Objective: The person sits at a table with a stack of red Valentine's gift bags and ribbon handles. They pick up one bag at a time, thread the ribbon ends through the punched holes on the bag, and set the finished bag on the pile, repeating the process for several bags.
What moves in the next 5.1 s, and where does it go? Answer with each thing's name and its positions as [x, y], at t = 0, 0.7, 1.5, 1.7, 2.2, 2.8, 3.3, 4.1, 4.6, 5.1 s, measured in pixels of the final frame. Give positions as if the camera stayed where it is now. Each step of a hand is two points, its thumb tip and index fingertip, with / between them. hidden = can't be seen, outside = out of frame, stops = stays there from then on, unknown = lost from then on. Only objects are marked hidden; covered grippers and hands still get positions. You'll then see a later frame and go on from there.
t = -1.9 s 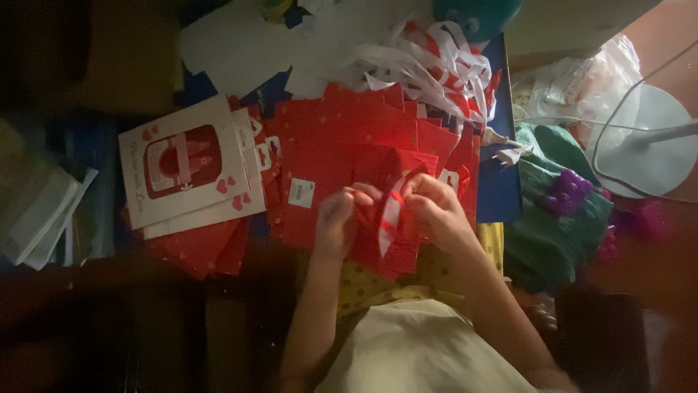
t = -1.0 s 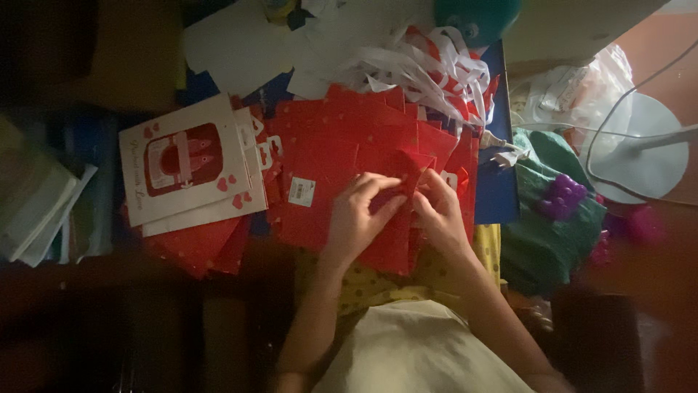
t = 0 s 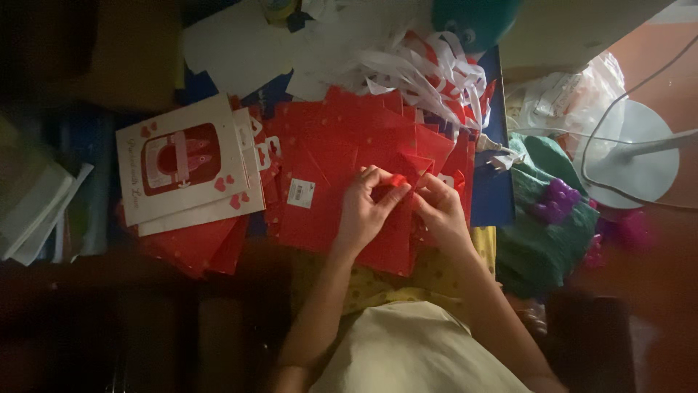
red ribbon handle: [394, 181] [379, 201] [360, 194] [367, 193] [372, 199] [331, 180] [320, 157] stops
left hand: [407, 186]/[396, 180] [397, 185]/[390, 183] [371, 176]/[374, 179] [388, 186]/[385, 173] [396, 189]/[388, 183] [361, 170]/[360, 163] [411, 240]/[403, 218] [395, 220]/[389, 214] [392, 219]/[387, 213] [398, 229]/[390, 222]
right hand: [410, 194]/[412, 195] [410, 192]/[408, 194] [409, 193]/[412, 190] [413, 190]/[416, 187] [411, 197]/[410, 196] [418, 188]/[413, 190] [433, 178]/[421, 179] [416, 232]/[409, 215] [413, 229]/[405, 216] [408, 227]/[405, 219]

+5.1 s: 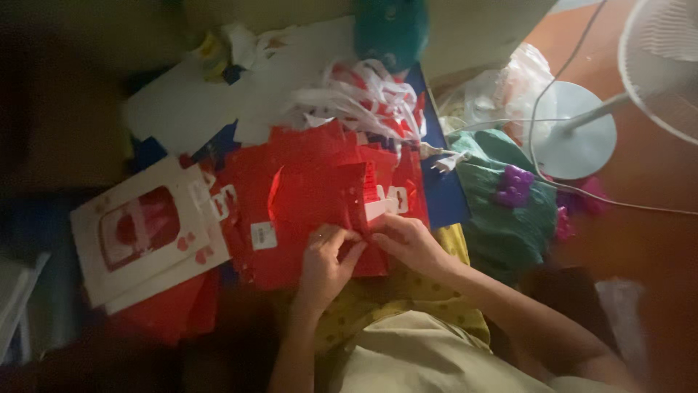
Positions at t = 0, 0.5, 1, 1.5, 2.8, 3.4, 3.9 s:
left hand: [364, 243]/[355, 238] [365, 244]/[351, 239] [365, 242]/[351, 235] [369, 232]/[355, 233] [365, 225]/[353, 227] stops
right hand: [375, 239]/[371, 232] [373, 238]/[369, 235] [375, 243]/[367, 232] [387, 226]/[384, 223] [377, 231]/[373, 222] [375, 232]/[369, 219] [381, 226]/[377, 213]

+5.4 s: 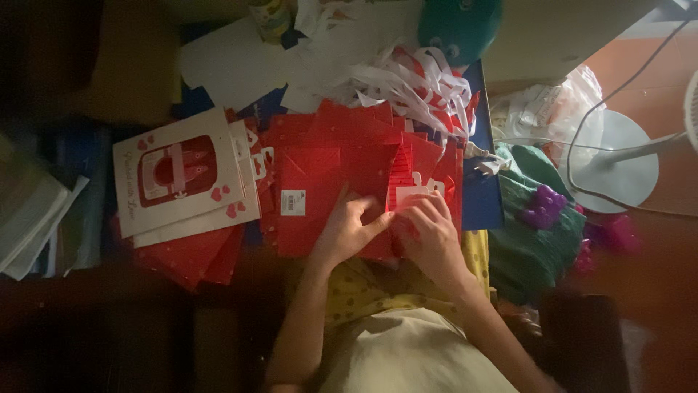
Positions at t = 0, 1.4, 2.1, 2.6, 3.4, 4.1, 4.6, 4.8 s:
red gift bag with gold hearts: [333, 200] [334, 202] [343, 201] [344, 203] [340, 202] [349, 199] [345, 196] [327, 202]
red ribbon handle: hidden hidden [416, 228] [422, 232] [415, 157] [405, 65] [416, 94] [416, 94]
left hand: [393, 215]/[384, 218] [381, 228]/[379, 221] [388, 226]/[387, 221] [392, 230]/[387, 227] [393, 228]/[388, 217] [425, 259]/[398, 204] [397, 246]/[395, 229] [374, 257]/[378, 242]
right hand: [403, 226]/[401, 211] [404, 226]/[400, 213] [413, 227]/[412, 214] [412, 228]/[420, 220] [411, 223]/[394, 207] [416, 56]/[406, 45] [439, 174]/[411, 144] [409, 211]/[396, 187]

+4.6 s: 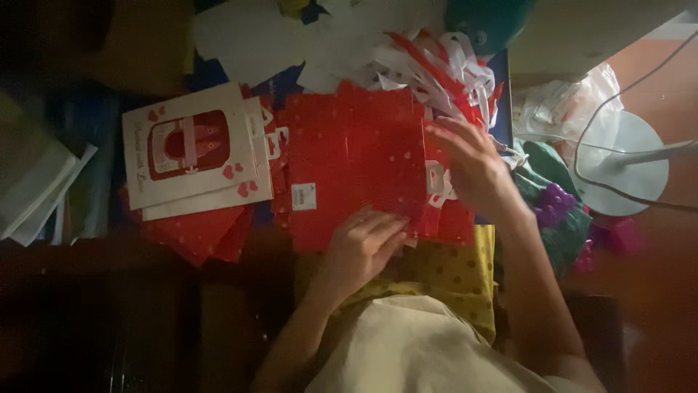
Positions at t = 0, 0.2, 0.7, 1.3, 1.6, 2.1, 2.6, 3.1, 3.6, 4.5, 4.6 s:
red gift bag with gold hearts: [358, 180] [341, 185] [351, 221] [319, 166] [226, 135] stops
red gift bag with gold hearts: hidden [345, 140] [345, 140] [345, 140] [345, 140] [353, 178] [355, 181] [364, 191] [355, 196] [350, 192] [350, 189]
red ribbon handle: hidden hidden hidden hidden hidden hidden [401, 179] [393, 189] [390, 191] [385, 194] [375, 188]
left hand: [406, 235]/[405, 217] [385, 245]/[391, 229] [405, 199]/[411, 185] [394, 251]/[401, 240] [368, 228]/[370, 220] [421, 177]/[401, 147] [404, 183]/[396, 185] [387, 201]/[388, 202] [395, 202]/[396, 190] [374, 196]/[375, 193] [358, 185]/[363, 181]
right hand: [455, 163]/[430, 130] [421, 200]/[411, 174] [435, 223]/[442, 194] [413, 176]/[417, 158] [349, 180]/[345, 151] [434, 191]/[436, 166] [424, 204]/[425, 178] [445, 205]/[448, 184] [408, 205]/[409, 185] [416, 202]/[410, 194] [417, 199]/[411, 192]

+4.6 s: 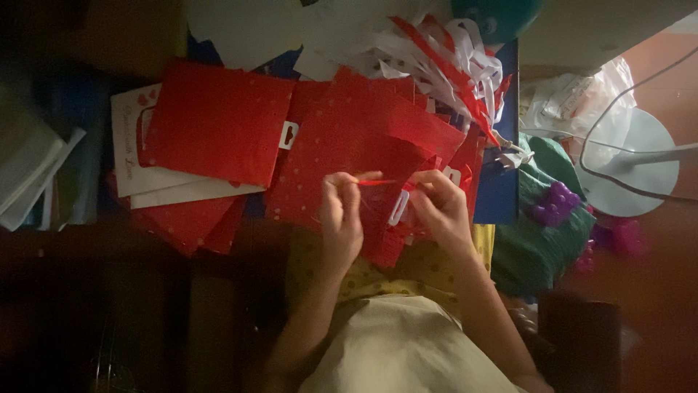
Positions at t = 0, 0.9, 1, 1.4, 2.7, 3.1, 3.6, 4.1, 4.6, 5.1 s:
red gift bag with gold hearts: [347, 183] [349, 182] [350, 182] [351, 182] [348, 180] [348, 182] [362, 172] [350, 156] stops
red ribbon handle: [374, 182] [387, 179] [377, 184] [390, 191] [367, 196] [369, 198] [323, 178] [323, 178] [385, 127] [376, 127]
left hand: [356, 179]/[361, 174] [397, 190]/[389, 175] [386, 178]/[384, 177] [396, 190]/[389, 170] [385, 181]/[381, 184] [384, 181]/[382, 182] [406, 235]/[386, 204] [389, 200]/[382, 193] stops
right hand: [417, 194]/[411, 187] [413, 190]/[417, 193] [412, 190]/[415, 192] [410, 191]/[413, 193] [410, 192]/[411, 189] [413, 193]/[415, 190] [422, 176]/[419, 164] [400, 203]/[397, 185] [402, 200]/[406, 195] [406, 200]/[406, 194]

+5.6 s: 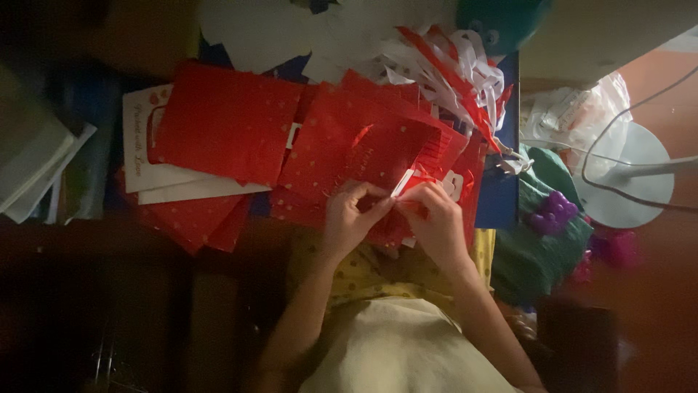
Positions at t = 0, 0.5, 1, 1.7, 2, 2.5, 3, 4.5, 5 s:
red gift bag with gold hearts: [359, 160] [357, 160] [357, 159] [355, 159] [355, 159] [358, 159] [359, 160] [353, 168] [381, 122]
red ribbon handle: [358, 144] [350, 156] [398, 206] [400, 201] [401, 199] hidden hidden [404, 66] hidden
left hand: [390, 199]/[385, 194] [389, 199]/[384, 194] [388, 198]/[384, 193] [385, 196]/[380, 192] [386, 197]/[382, 192] [390, 203]/[388, 191] [390, 206]/[389, 199] [374, 189]/[374, 182] [385, 195]/[397, 194]
right hand: [403, 205]/[406, 198] [402, 202]/[406, 198] [400, 206]/[402, 197] [410, 198]/[416, 191] [400, 206]/[400, 199] [410, 203]/[412, 191] [412, 203]/[410, 195] [418, 206]/[411, 176] [453, 179]/[453, 187]

